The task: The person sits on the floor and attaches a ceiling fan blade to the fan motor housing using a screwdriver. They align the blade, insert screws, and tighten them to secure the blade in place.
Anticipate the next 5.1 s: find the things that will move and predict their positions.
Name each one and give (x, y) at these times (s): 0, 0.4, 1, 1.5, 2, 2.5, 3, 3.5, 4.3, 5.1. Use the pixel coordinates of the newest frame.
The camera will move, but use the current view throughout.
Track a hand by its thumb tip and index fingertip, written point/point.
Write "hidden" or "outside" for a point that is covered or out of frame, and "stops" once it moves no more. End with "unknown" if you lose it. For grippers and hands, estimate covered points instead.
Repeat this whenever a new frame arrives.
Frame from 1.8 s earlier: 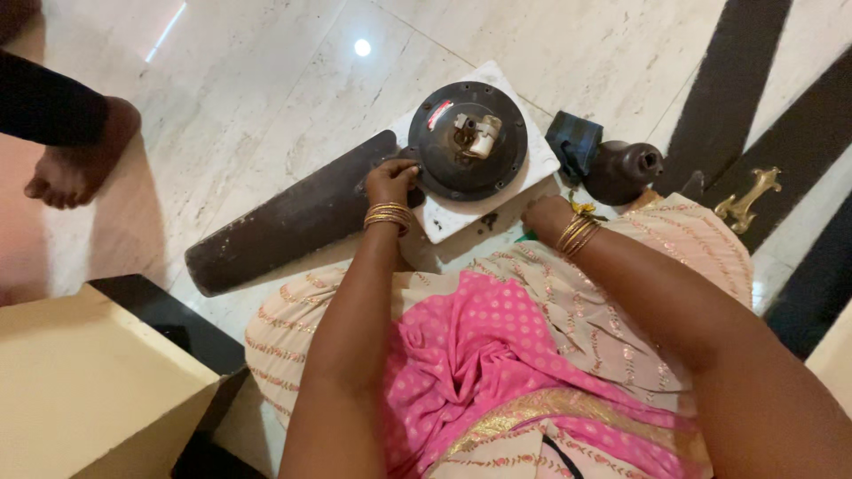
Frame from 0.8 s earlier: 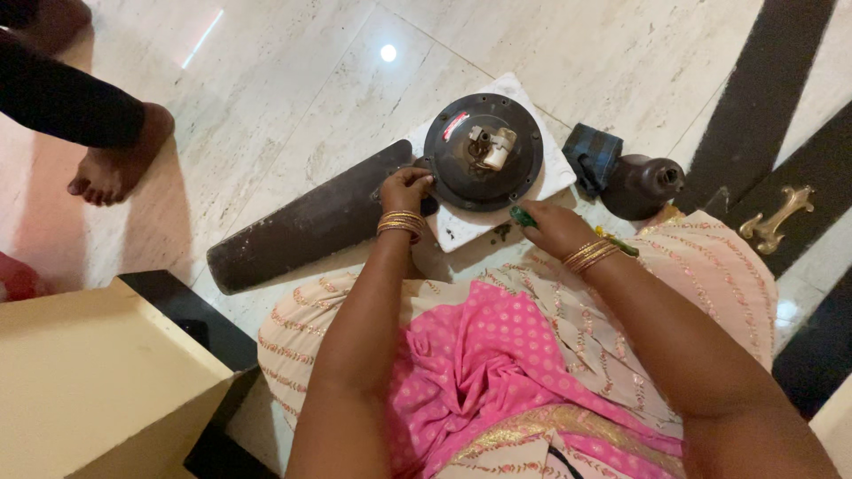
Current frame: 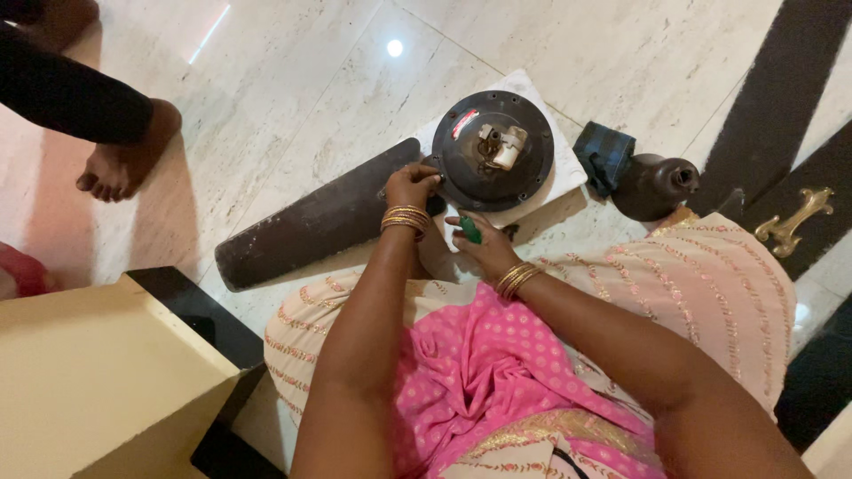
green-handled screwdriver: (470, 230) (464, 225) (463, 225) (466, 227) (461, 228) (461, 229) (463, 229) (461, 229) (461, 227) (480, 203)
right hand: (457, 241)/(451, 221) (444, 237)/(437, 215) (443, 236)/(437, 215) (445, 237)/(438, 215) (444, 237)/(438, 215) (444, 241)/(437, 217) (443, 241)/(438, 216) (442, 242)/(437, 215) (445, 242)/(439, 216) (455, 205)/(464, 190)

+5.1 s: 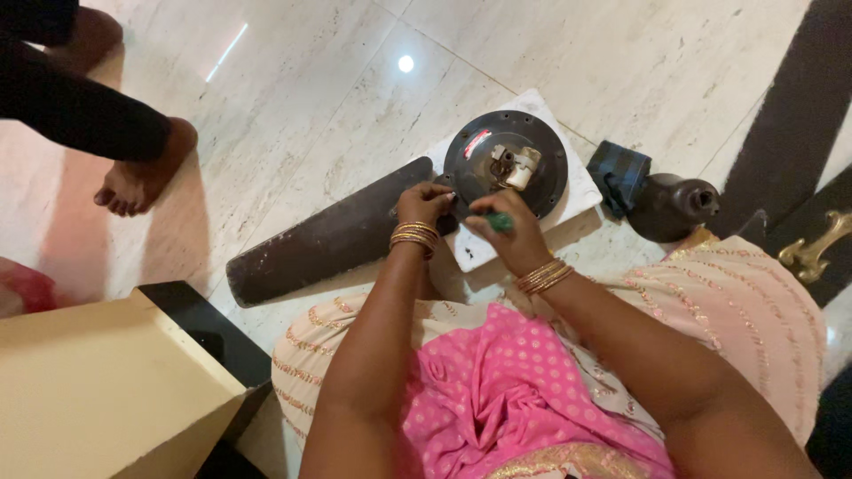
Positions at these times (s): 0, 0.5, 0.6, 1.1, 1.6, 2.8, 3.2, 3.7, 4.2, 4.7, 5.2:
green-handled screwdriver: (495, 221) (464, 170) (463, 171) (461, 173) (462, 173) (459, 175) (453, 180) (453, 182) (448, 169) (435, 179) (436, 181)
dark brown fan blade with chipped paint: (335, 233) (324, 237) (323, 237) (322, 237) (323, 235) (319, 236) (320, 236) (316, 237) (317, 236) (340, 226) (340, 227)
left hand: (450, 194)/(450, 190) (448, 192)/(447, 187) (448, 192)/(446, 187) (446, 192)/(445, 187) (447, 192)/(447, 187) (444, 191)/(444, 186) (443, 190)/(445, 185) (448, 192)/(444, 188) (454, 190)/(449, 187) (463, 175)/(461, 172) (463, 178)/(459, 175)
right hand: (470, 222)/(479, 208) (451, 182)/(455, 164) (452, 185)/(452, 168) (450, 187)/(453, 168) (449, 185)/(454, 168) (440, 186)/(455, 169) (433, 193)/(443, 177) (431, 192)/(446, 176) (447, 176)/(443, 147) (444, 180)/(430, 153) (441, 181)/(426, 153)

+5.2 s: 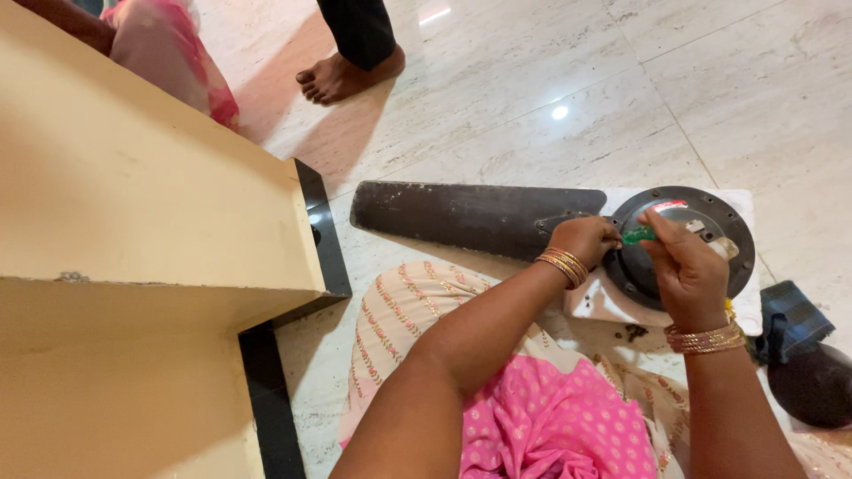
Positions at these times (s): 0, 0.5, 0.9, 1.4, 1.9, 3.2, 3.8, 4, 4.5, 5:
left hand: (619, 245)/(616, 241) (609, 246)/(607, 243) (611, 249)/(609, 245) (629, 253)/(632, 237) stops
right hand: (641, 238)/(647, 208) (637, 251)/(642, 229) (631, 252)/(646, 232) (636, 243)/(657, 231) (635, 244)/(650, 232) (632, 240)/(656, 228) (641, 250)/(647, 222) (634, 242)/(660, 228) (639, 256)/(652, 229) (643, 250)/(649, 221)

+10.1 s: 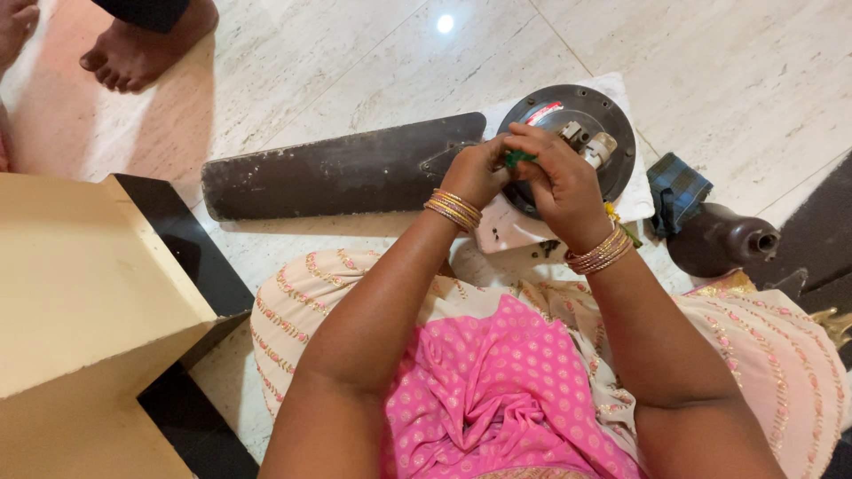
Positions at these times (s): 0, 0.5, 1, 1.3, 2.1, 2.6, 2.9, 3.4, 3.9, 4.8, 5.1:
dark brown fan blade with chipped paint: (346, 172) (343, 170) (340, 173) (329, 180) (308, 189) stops
right hand: (521, 164)/(511, 139) (516, 160)/(516, 139) (506, 155)/(517, 123) (512, 156)/(512, 130) (491, 163)/(506, 142) (492, 166)/(500, 143) (494, 179)/(486, 147) (493, 168)/(508, 150) (498, 160)/(525, 145) (520, 166)/(503, 153) (518, 170)/(511, 159)

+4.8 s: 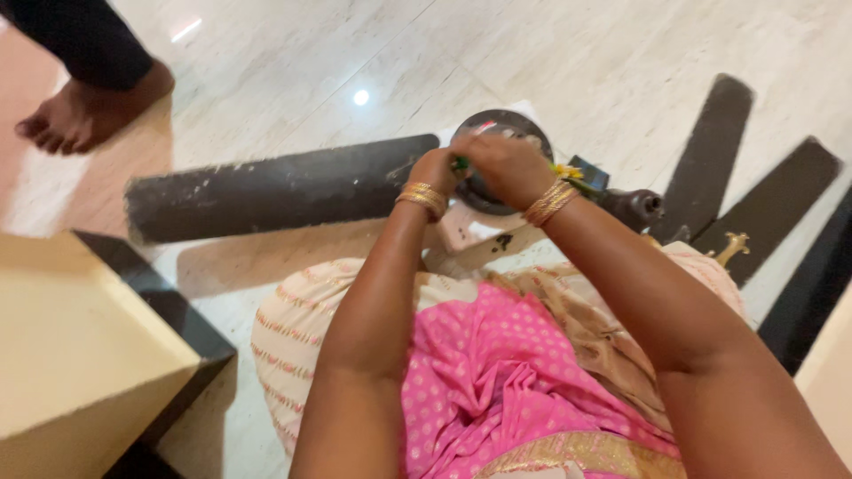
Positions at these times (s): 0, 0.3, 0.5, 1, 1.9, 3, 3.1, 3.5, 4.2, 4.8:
green-handled screwdriver: (459, 164) (457, 167) (455, 170) (488, 179) (560, 222) (485, 244) (478, 247) (480, 241) (563, 180) (561, 180)
left hand: (466, 172)/(461, 165) (465, 176)/(462, 164) (462, 170)/(462, 161) (482, 185)/(486, 167) (484, 276)/(458, 270) (480, 284)/(480, 281) (479, 287)/(480, 280) (474, 258)/(471, 256) (431, 218)/(433, 218) (439, 229)/(431, 235)
right hand: (472, 158)/(457, 149) (469, 166)/(463, 157) (467, 167)/(464, 158) (497, 199)/(501, 156) (593, 211)/(581, 208) (500, 243)/(487, 237) (491, 241)/(485, 240) (487, 243)/(489, 241) (549, 178)/(551, 170) (551, 188)/(558, 182)

